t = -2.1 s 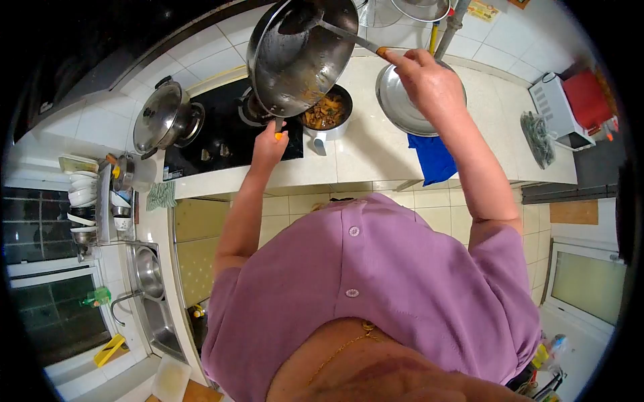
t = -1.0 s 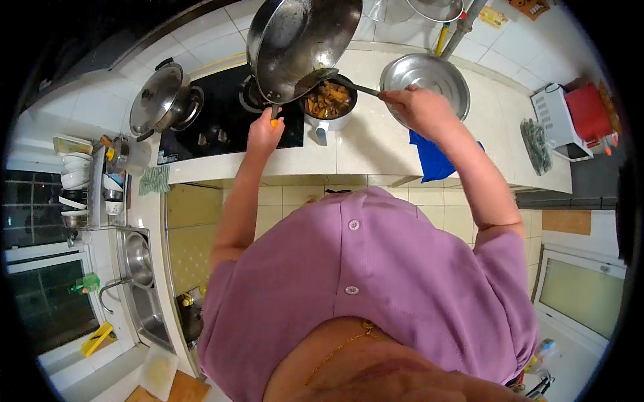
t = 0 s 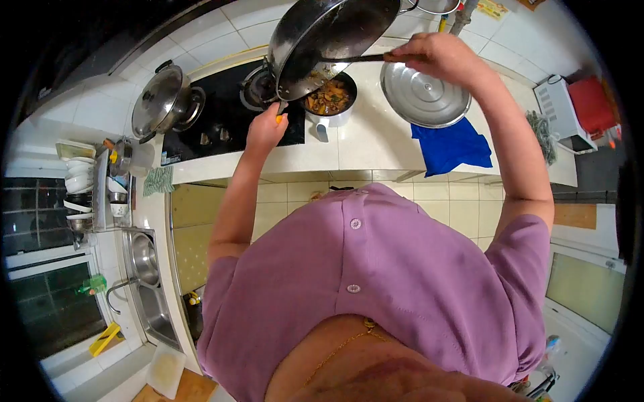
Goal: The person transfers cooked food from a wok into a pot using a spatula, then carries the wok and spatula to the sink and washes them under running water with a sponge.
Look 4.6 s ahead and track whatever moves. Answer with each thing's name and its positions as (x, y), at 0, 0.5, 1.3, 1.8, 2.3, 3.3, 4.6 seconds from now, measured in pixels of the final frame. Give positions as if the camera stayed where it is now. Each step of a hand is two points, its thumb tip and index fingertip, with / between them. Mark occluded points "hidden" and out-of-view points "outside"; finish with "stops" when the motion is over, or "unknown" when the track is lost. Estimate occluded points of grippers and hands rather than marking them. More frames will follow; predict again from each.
black wok with orange handle: (330, 38) (333, 37) (313, 36) (314, 38) (310, 43) (311, 40) (293, 39)
metal spatula with wooden handle: (354, 58) (361, 51) (358, 60) (345, 61) (366, 65) (361, 93) (362, 106)
left hand: (287, 115)/(282, 107) (288, 115)/(284, 106) (284, 112)/(279, 103) (285, 114)/(282, 105) (283, 118)/(279, 109) (281, 121)/(277, 110) (274, 119)/(270, 109)
right hand: (410, 61)/(396, 51) (415, 60)/(406, 47) (398, 68)/(393, 62) (395, 78)/(386, 70) (419, 95)/(407, 84) (404, 113)/(396, 103) (395, 130)/(390, 123)

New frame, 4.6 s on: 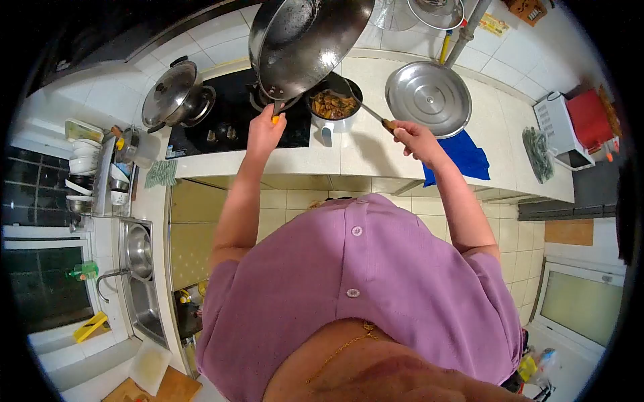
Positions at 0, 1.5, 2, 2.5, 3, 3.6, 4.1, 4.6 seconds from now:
black wok with orange handle: (308, 42) (133, 198) (130, 308) (132, 322) (133, 326) (138, 328) stops
metal spatula with wooden handle: (366, 109) (144, 195) (121, 259) (125, 302) (131, 318) stops
left hand: (284, 115)/(280, 106) (145, 257)/(150, 250) (137, 316)/(141, 314) (136, 325)/(140, 324) (143, 339)/(143, 336) stops
right hand: (396, 133)/(392, 126) (190, 189)/(192, 186) (124, 244)/(131, 247) (119, 291)/(125, 293) (129, 293)/(132, 290) (162, 300)/(163, 298) (162, 299)/(163, 296) (128, 293)/(129, 287)

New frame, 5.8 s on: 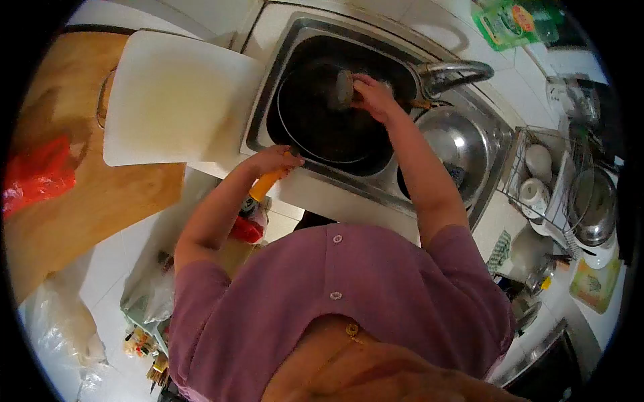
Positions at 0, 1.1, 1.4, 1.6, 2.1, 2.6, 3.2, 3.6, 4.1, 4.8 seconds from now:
metal spatula with wooden handle: (411, 102) (411, 102) (411, 102) (411, 102) (394, 98) (344, 130) (330, 136) (335, 142) (323, 127) (323, 129)
green sponge: (435, 173) (435, 173) (435, 173) (435, 173) (435, 173) (435, 173) (435, 173) (435, 173) (432, 153) (452, 147)
round metal sink strainer: (344, 89) (277, 36) stops
left hand: (300, 160)/(299, 159) (369, 85)/(368, 85) (387, 71)/(391, 75) (388, 72)/(390, 76) (407, 103)/(400, 93) (344, 135)/(339, 117) (333, 150)/(328, 149) (339, 156)/(336, 153) (311, 152)/(305, 137) (309, 160)/(308, 140)
right hand: (352, 81)/(346, 79) (457, 65)/(447, 66) (453, 67)/(451, 65) (463, 80)/(462, 77) (457, 183)/(458, 169) (448, 174)/(455, 162) (472, 172)/(480, 167) (458, 190)/(465, 181) (432, 164)/(435, 142) (470, 147)/(453, 135)

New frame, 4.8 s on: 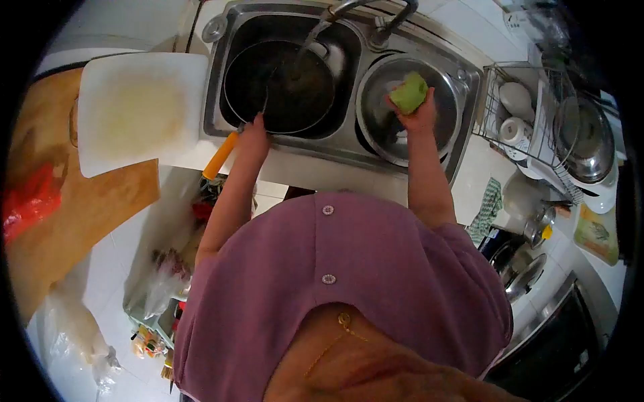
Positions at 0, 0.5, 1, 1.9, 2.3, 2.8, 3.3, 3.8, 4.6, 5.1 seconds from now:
black wok with orange handle: (280, 87) (280, 87) (278, 87) (295, 72) (295, 73) (286, 85) (281, 82) stops
metal spatula with wooden handle: (266, 100) (285, 106) (306, 96) (327, 104) (323, 101) (314, 101) (295, 89) (310, 51) (294, 79) (289, 80)
green sponge: (409, 92) (353, 117) (327, 102) (339, 113) (331, 114) (332, 112) (305, 116) (420, 67) (409, 25) (410, 46)
left hand: (260, 133)/(257, 114) (288, 115)/(293, 117) (227, 150)/(220, 143) (240, 135)/(239, 116) (236, 141)/(239, 121) (242, 160)/(242, 144) (293, 96)/(303, 104) (310, 52)/(310, 57) (288, 99)/(293, 101) (289, 101)/(282, 95)
right hand: (428, 89)/(406, 80) (367, 95)/(348, 101) (317, 110)/(316, 114) (331, 135)/(337, 129) (331, 132)/(337, 109) (316, 124)/(315, 125) (290, 117)/(292, 117) (409, 64)/(404, 63) (402, 22)/(397, 22) (402, 37)/(399, 40)

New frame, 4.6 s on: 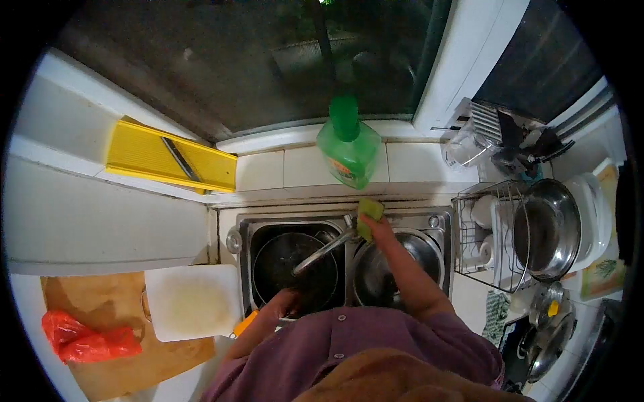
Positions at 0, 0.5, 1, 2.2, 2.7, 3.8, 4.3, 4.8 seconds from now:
metal spatula with wooden handle: (300, 282) (296, 285) (294, 296) (281, 318) (282, 320) (272, 307) (286, 303) (289, 300)
green sponge: (368, 216) (378, 228) (360, 289) (293, 279) (278, 284) (365, 249) (365, 207) (354, 246)
left hand: (298, 300)/(302, 299) (298, 302)/(295, 294) (290, 317)/(292, 319) (280, 340)/(285, 338) (281, 344)/(284, 339) (271, 334)/(265, 326) (285, 329)/(278, 321) (290, 322)/(284, 312)
right hand: (362, 216)/(362, 211) (369, 222)/(371, 220) (367, 274)/(353, 280) (292, 285)/(291, 269) (285, 286)/(274, 280) (357, 244)/(358, 241) (353, 202)/(357, 194) (350, 256)/(356, 244)

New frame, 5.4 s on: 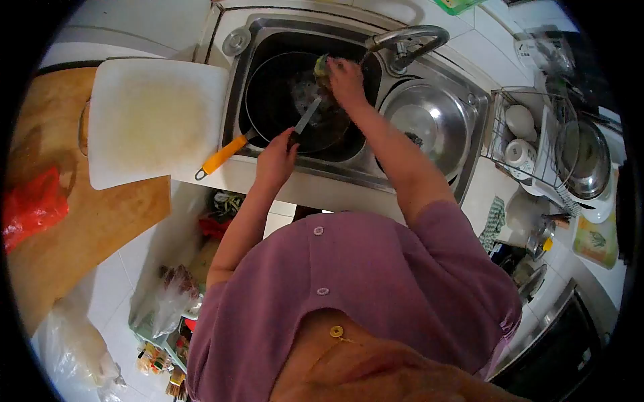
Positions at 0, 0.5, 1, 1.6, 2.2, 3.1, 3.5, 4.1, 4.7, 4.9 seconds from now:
metal spatula with wooden handle: (308, 113) (302, 104) (298, 112) (315, 111) (320, 110) (313, 113) (303, 105) (295, 109) (302, 107) (311, 98)
green sponge: (322, 68) (324, 75) (395, 80) (412, 59) (413, 58) (327, 66) (322, 69) (345, 66) (348, 58) (301, 107)
left hand: (296, 146)/(291, 130) (290, 139)/(284, 121) (284, 145)/(280, 129) (300, 144)/(297, 128) (305, 142)/(301, 125) (300, 145)/(296, 128) (292, 137)/(287, 121) (281, 145)/(278, 126) (287, 142)/(281, 128) (295, 137)/(290, 123)
right hand: (328, 74)/(324, 61) (336, 82)/(331, 71) (400, 83)/(405, 74) (419, 66)/(412, 42) (420, 66)/(412, 44) (332, 75)/(328, 61) (331, 83)/(326, 70) (346, 74)/(348, 65) (344, 64)/(355, 57) (305, 112)/(299, 100)

